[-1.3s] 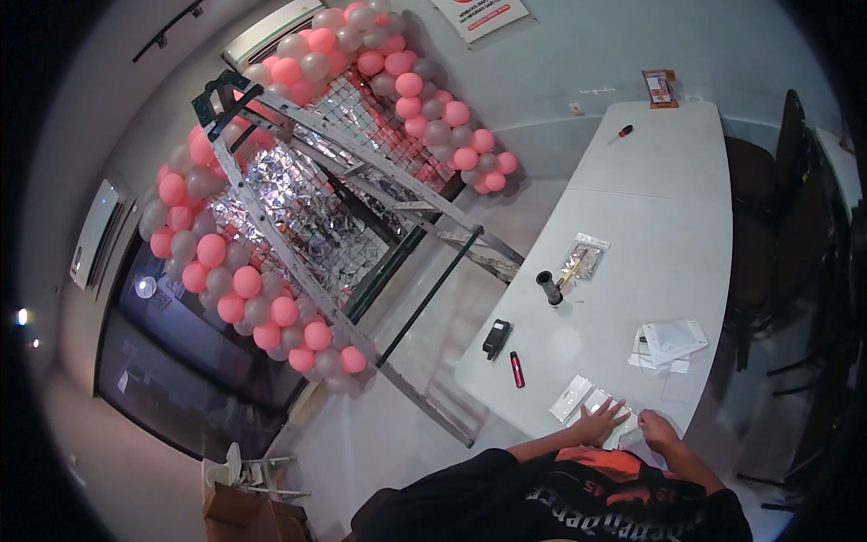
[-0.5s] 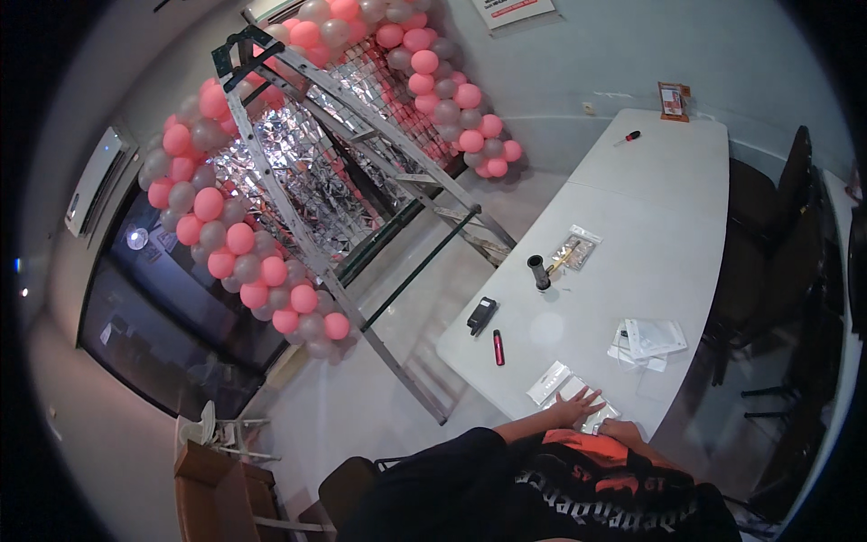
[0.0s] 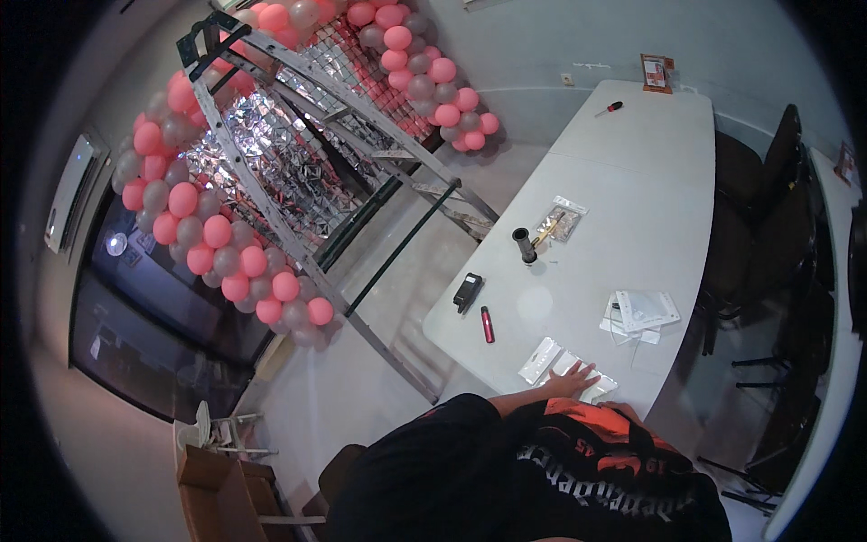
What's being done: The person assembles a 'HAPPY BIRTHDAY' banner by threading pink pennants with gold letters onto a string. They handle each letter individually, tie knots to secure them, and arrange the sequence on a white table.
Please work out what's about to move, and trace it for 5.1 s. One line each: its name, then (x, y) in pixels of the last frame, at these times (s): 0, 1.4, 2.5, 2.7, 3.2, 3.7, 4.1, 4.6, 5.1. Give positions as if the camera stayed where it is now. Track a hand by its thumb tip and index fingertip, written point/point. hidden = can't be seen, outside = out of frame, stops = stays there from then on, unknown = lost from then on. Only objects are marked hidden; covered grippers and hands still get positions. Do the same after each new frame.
clear plastic bag with white header: (561, 370) (558, 394) (532, 341) stops
stack of pink letter pennants: hidden hidden (627, 378) (609, 377) (590, 398) (608, 393) (697, 431) (708, 390) (713, 279)
pink pennant with gold H: hidden hidden hidden hidden hidden (612, 398) (725, 439) (743, 388) (744, 265)
left hand: (574, 405)/(599, 378) (589, 414)/(601, 389) (507, 346)/(490, 329) (558, 374)/(564, 364) (553, 383)/(560, 379) (600, 393)/(607, 382) (689, 433)/(692, 422) (713, 390)/(711, 383) (705, 267)/(709, 267)
right hand: (602, 417)/(595, 411) (609, 410)/(610, 413) (653, 389)/(652, 386) (633, 387)/(632, 388) (606, 416)/(609, 412) (618, 439)/(630, 414) (724, 454)/(726, 449) (737, 410)/(730, 403) (744, 292)/(736, 290)

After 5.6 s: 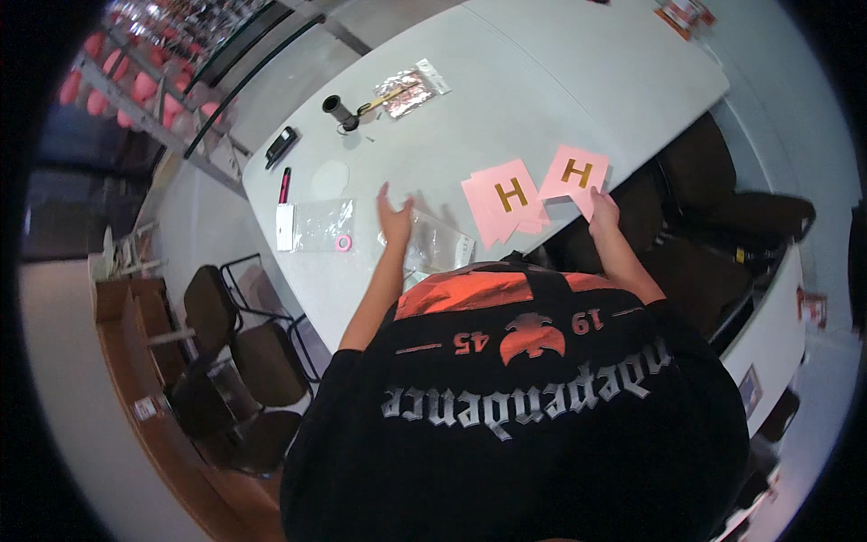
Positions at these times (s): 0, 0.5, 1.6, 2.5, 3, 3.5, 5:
pink pennant with gold H: (576, 173) (513, 131) stops
coil of pink ribbon: (344, 243) (353, 243) (340, 250) (313, 352) (311, 328) (416, 279) (522, 123)
dark padded chair: (664, 268) hidden hidden (645, 311) (647, 299) (661, 299) (580, 315)
left hand: (413, 202)/(385, 187) (359, 249)/(343, 244) (350, 243)/(344, 244) (314, 344)/(309, 345) (312, 313)/(310, 312) (413, 280)/(410, 280) (526, 157)/(522, 149)
right hand: (590, 185)/(587, 185) (572, 145)/(569, 146) (711, 307)/(727, 298) (698, 343)/(704, 352) (718, 352)/(724, 360) (735, 351)/(748, 362) (538, 142)/(529, 129)

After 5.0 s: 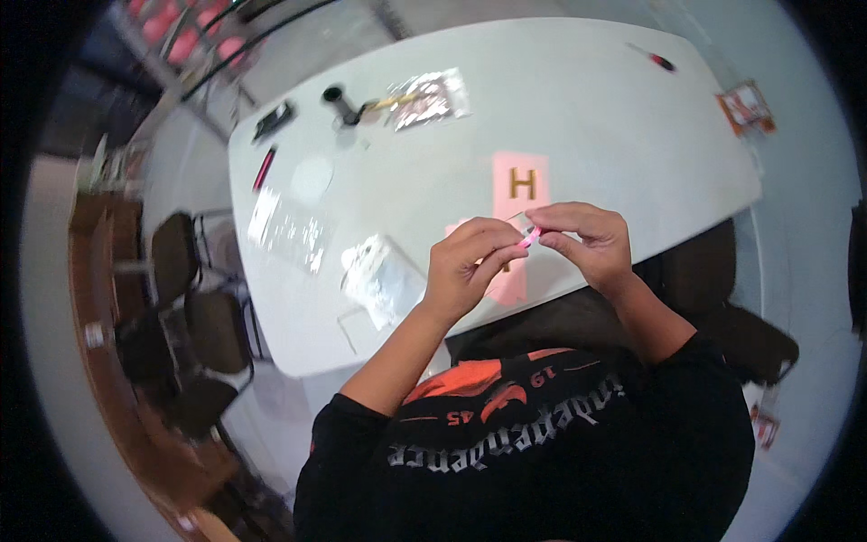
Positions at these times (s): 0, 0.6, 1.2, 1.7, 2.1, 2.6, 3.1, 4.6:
coil of pink ribbon: (530, 237) (620, 253) (645, 246) (541, 259) (615, 275) (616, 328) (603, 334) (629, 225)
left hand: (521, 256)/(521, 244) (622, 268)/(618, 261) (639, 263)/(642, 253) (553, 267)/(548, 260) (613, 287)/(614, 279) (619, 333)/(614, 329) (603, 331)/(600, 324) (509, 190)/(471, 176)
right hand: (543, 243)/(538, 224) (631, 254)/(629, 252) (650, 243)/(645, 241) (551, 247)/(542, 245) (617, 268)/(612, 270) (621, 320)/(615, 322) (611, 328)/(604, 325) (634, 210)/(632, 195)

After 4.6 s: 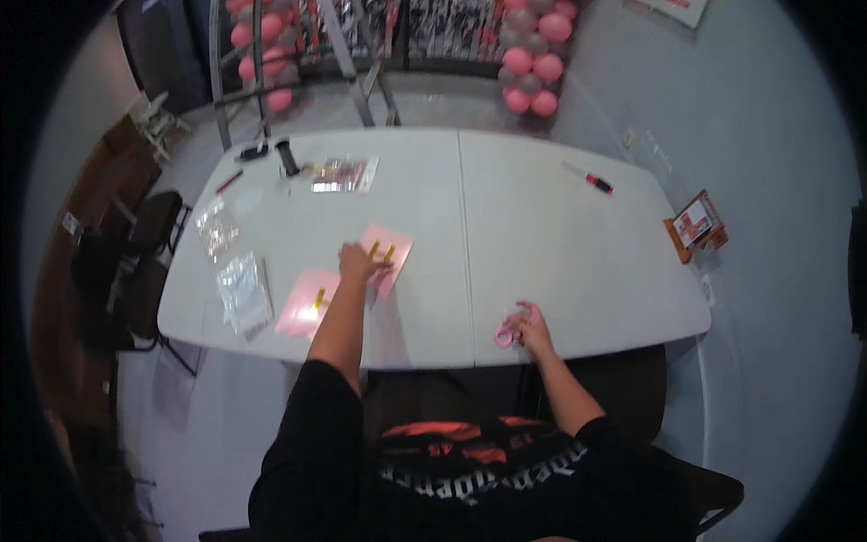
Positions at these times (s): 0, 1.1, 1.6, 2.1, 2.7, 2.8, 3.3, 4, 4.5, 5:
pink pennant with gold H: (383, 253) (419, 370) (438, 397) (430, 392) (427, 407) (427, 411) (424, 402) (410, 404) (402, 410) (395, 405)
coil of pink ribbon: (505, 335) (502, 331) (480, 331) (473, 348) hidden hidden hidden (468, 347) (466, 338) (425, 366)
left hand: (386, 270)/(358, 247) (396, 337)/(401, 326) (419, 342)/(424, 338) (417, 344)/(417, 340) (423, 356)/(420, 358) (426, 360)/(423, 361) (415, 353)/(416, 349) (405, 351)/(406, 352) (396, 365)/(395, 363) (384, 360)/(387, 356)
right hand: (512, 319)/(517, 305) (503, 298)/(499, 294) (494, 285)/(491, 278) (446, 335)/(441, 332) (438, 352)/(431, 351) (439, 357)/(431, 357) (427, 354)/(429, 344) (414, 358)/(416, 352) (449, 286)/(446, 283) (419, 361)/(413, 354)

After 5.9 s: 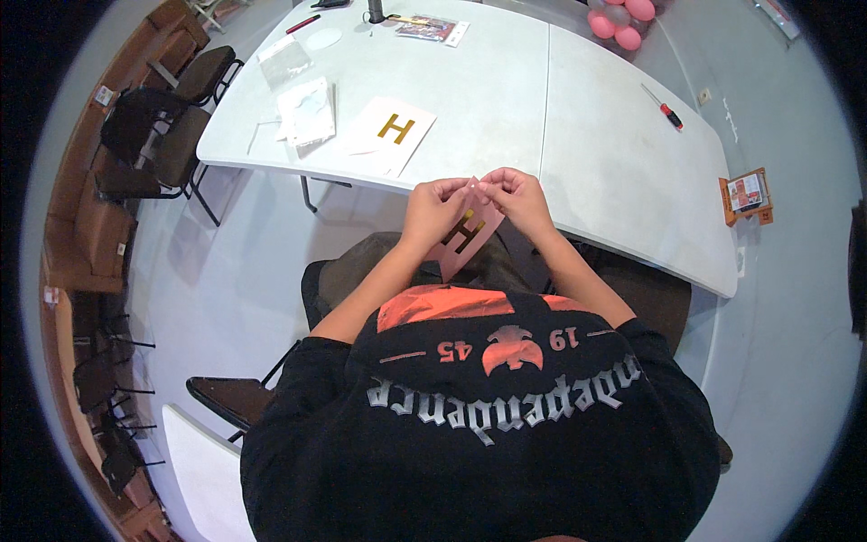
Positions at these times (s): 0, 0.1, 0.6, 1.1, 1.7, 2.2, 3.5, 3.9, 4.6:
pink pennant with gold H: (463, 230) (463, 231) (465, 234) (468, 244) (464, 250) (463, 256) (454, 262) (451, 261) (457, 256)
left hand: (469, 189)/(471, 185) (469, 189)/(470, 185) (467, 193)/(473, 186) (471, 199)/(478, 196) (469, 201)/(471, 201) (484, 220)/(490, 215) (479, 228)/(485, 225) (476, 224)/(480, 218) (472, 223)/(474, 215)
right hand: (481, 185)/(483, 184) (481, 183)/(485, 183) (478, 187)/(490, 186) (484, 192)/(489, 186) (478, 204)/(482, 194) (493, 215)/(500, 204) (491, 227)/(492, 219) (489, 224)/(489, 214) (488, 218)/(488, 212)

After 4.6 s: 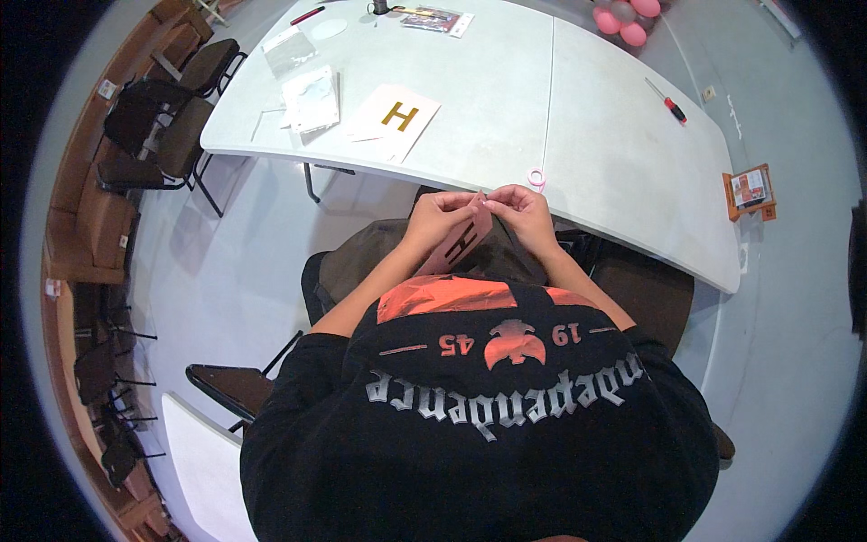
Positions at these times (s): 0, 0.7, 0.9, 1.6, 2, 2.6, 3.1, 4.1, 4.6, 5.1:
pink pennant with gold H: (459, 241) (462, 244) (462, 244) (459, 238) (443, 222) (447, 228) (445, 229) (460, 197) stops
coil of pink ribbon: (536, 178) (537, 178) (537, 177) (536, 177) (514, 189) (526, 180) (501, 180) (539, 167) (514, 127) (517, 127)
left hand: (475, 209)/(476, 201) (482, 211)/(482, 201) (482, 211)/(483, 201) (461, 185)/(466, 189) (419, 164)/(428, 169) (434, 175)/(438, 178) (442, 189)/(443, 185) (463, 138)/(469, 143) (455, 126)/(464, 138) (467, 139)/(471, 139)
right hand: (490, 204)/(490, 198) (491, 201)/(499, 198) (492, 200)/(500, 197) (490, 198)/(498, 191) (501, 202)/(500, 186) (463, 190)/(461, 175) (499, 180)/(497, 176) (605, 26)/(598, 19) (513, 133)/(505, 133) (499, 147)/(494, 149)

